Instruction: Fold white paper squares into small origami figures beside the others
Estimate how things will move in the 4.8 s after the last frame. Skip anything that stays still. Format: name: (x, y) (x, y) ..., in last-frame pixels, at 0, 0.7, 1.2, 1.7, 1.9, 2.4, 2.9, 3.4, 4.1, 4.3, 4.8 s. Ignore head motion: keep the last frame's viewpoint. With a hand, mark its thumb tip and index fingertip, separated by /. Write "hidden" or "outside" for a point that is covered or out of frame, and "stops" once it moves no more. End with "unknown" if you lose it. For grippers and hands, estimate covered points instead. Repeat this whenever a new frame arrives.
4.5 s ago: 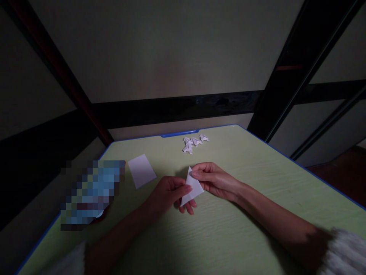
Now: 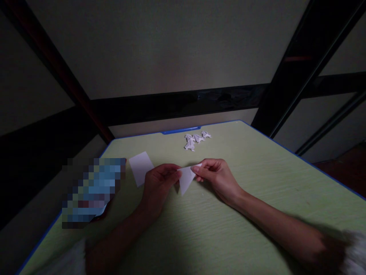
folded white paper: (186, 177) (186, 177) (191, 182) (191, 186) (190, 185) (193, 185) (195, 189) (198, 190) (198, 186) (197, 187) (195, 186)
left hand: (183, 173)/(180, 169) (181, 172)/(178, 168) (190, 178)/(189, 176) (191, 177)/(193, 189) (190, 176)/(192, 186) (191, 178)/(186, 194) (192, 179)/(187, 194) (195, 181)/(189, 198) (195, 180)/(191, 195) stops
right hand: (190, 170)/(194, 173) (195, 164)/(197, 165) (196, 166)/(197, 170) (192, 167)/(196, 173) (190, 167)/(195, 177) (190, 168)/(194, 182) (192, 168)/(193, 179) (194, 170)/(193, 182) (193, 167)/(196, 177) (194, 167)/(197, 176) (193, 170)/(193, 176)

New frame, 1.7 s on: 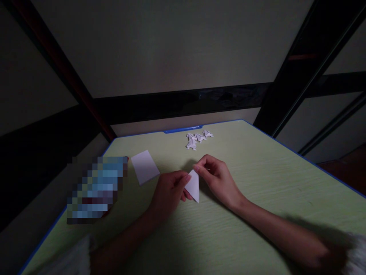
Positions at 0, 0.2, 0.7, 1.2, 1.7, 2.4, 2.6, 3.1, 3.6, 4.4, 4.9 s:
folded white paper: (193, 185) (192, 184) (194, 184) (197, 187) (200, 188) (200, 185) (199, 186) (197, 185) (194, 180) (179, 168) (194, 172)
left hand: (193, 176)/(195, 187) (192, 175)/(194, 185) (193, 177)/(188, 192) (194, 177)/(189, 192) (197, 180)/(191, 196) (197, 178)/(193, 194) (196, 179)/(193, 195) (195, 177)/(192, 193) (193, 176)/(191, 190) (176, 166)/(177, 178) (196, 178)/(199, 186)
right hand: (194, 166)/(198, 172) (192, 165)/(197, 176) (192, 167)/(196, 180) (194, 167)/(195, 178) (196, 169)/(195, 180) (195, 166)/(198, 176) (196, 166)/(198, 175) (195, 169)/(194, 174) (191, 169)/(200, 184) (187, 175)/(197, 184) (203, 155)/(206, 167)

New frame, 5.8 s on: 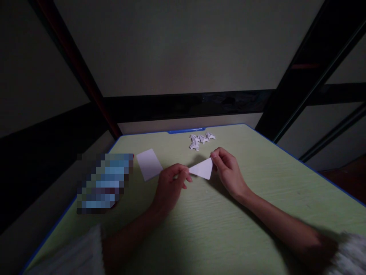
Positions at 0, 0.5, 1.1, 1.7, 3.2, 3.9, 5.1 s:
folded white paper: (202, 169) (191, 189) (184, 182) (180, 175) (189, 178) (195, 175) (198, 183)
left hand: (188, 170)/(190, 178) (190, 171)/(187, 180) (178, 163)/(178, 170) (173, 160)/(171, 169) (193, 170)/(188, 174) (195, 178)/(195, 176) (199, 176)/(198, 179)
right hand: (211, 153)/(214, 163) (191, 178)/(192, 186) (189, 179)/(193, 186) (193, 180)/(196, 186) (191, 179)/(194, 183) (194, 170)/(200, 176) (200, 178)/(203, 183)

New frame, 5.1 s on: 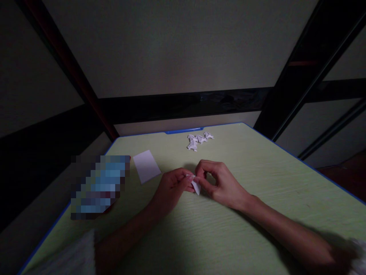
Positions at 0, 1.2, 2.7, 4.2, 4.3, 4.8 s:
folded white paper: (195, 185) (192, 176) (189, 192) (194, 191) (194, 191) (194, 188)
left hand: (195, 177)/(195, 181) (188, 173)/(191, 180) (194, 174)/(191, 190) (193, 178)/(190, 195) (194, 178)/(189, 194) (193, 173)/(183, 186)
right hand: (197, 179)/(200, 185) (192, 171)/(195, 183) (189, 181)/(191, 199) (188, 182)/(201, 198) (190, 181)/(202, 198) (194, 178)/(202, 192)

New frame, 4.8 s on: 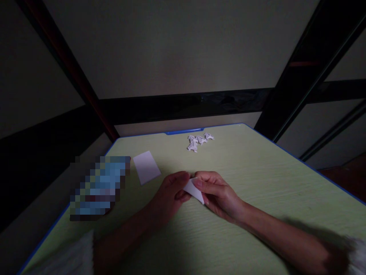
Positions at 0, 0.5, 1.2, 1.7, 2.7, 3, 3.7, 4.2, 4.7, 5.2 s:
folded white paper: (194, 189) (194, 189) (186, 176) (191, 181) (195, 170) (193, 174) (191, 170) (187, 171) (191, 181) (196, 178)
left hand: (193, 174)/(183, 188) (190, 172)/(183, 187) (185, 166)/(177, 181) (191, 173)/(182, 186) (186, 169)/(179, 185) (188, 173)/(177, 188) (182, 168)/(181, 164) (183, 169)/(181, 165) (187, 171)/(184, 171) (196, 178)/(194, 192)

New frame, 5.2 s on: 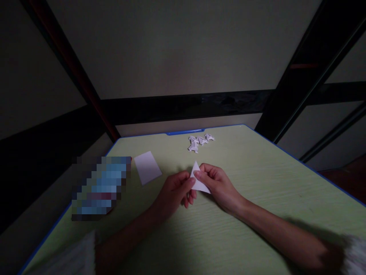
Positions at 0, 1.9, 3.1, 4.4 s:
folded white paper: (198, 180) (193, 187) (192, 174) (197, 177)
left hand: (197, 180)/(195, 193) (194, 180)/(190, 191) (188, 172)/(190, 170) (194, 182)/(188, 174)
right hand: (195, 171)/(200, 182) (192, 187)/(196, 198) (199, 166)/(201, 178) (207, 157)/(210, 159)

